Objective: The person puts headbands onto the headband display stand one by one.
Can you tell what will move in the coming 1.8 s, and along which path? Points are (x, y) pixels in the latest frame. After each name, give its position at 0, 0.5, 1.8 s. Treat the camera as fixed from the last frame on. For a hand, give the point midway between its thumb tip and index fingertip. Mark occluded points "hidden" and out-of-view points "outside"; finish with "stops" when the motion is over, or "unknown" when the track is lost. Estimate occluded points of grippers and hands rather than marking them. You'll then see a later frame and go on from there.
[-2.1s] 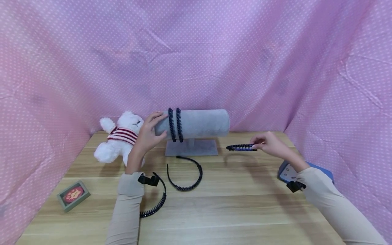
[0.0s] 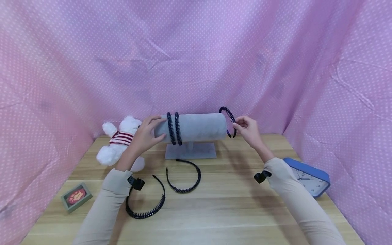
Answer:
black toothed headband: (230, 114) (224, 119) (223, 123)
right hand: (233, 124) (227, 126) (221, 118)

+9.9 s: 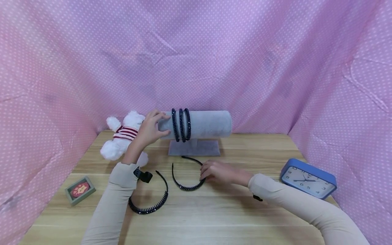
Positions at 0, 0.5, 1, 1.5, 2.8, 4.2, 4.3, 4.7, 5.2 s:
black toothed headband: (191, 189) (193, 189) (195, 178) (205, 163) (249, 132) (242, 116) (241, 116) (237, 118) (233, 120)
right hand: (202, 182) (202, 184) (205, 174) (215, 159) (257, 135) (244, 119) (243, 119) (236, 118) (232, 120)

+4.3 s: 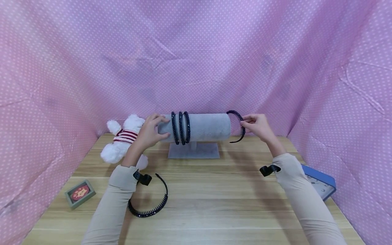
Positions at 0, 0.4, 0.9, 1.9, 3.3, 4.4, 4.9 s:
black toothed headband: (239, 118) (235, 120) (232, 122) (229, 124) (219, 125) (207, 126) (202, 125)
right hand: (241, 121) (235, 120) (231, 123) (230, 120) (219, 120) (206, 121) (201, 119)

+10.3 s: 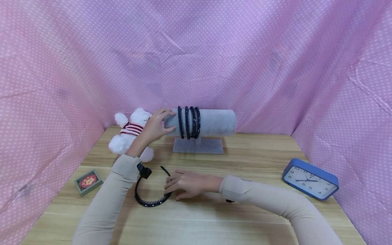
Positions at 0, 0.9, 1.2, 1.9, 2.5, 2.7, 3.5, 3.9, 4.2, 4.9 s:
black toothed headband: (154, 203) (166, 204) (170, 202) (184, 188) (196, 174) (200, 171) (217, 154) (233, 144) (240, 138) (254, 132)
right hand: (167, 199) (179, 196) (184, 194) (195, 181) (206, 171) (210, 169) (229, 153) (242, 145) (252, 140) (265, 135)

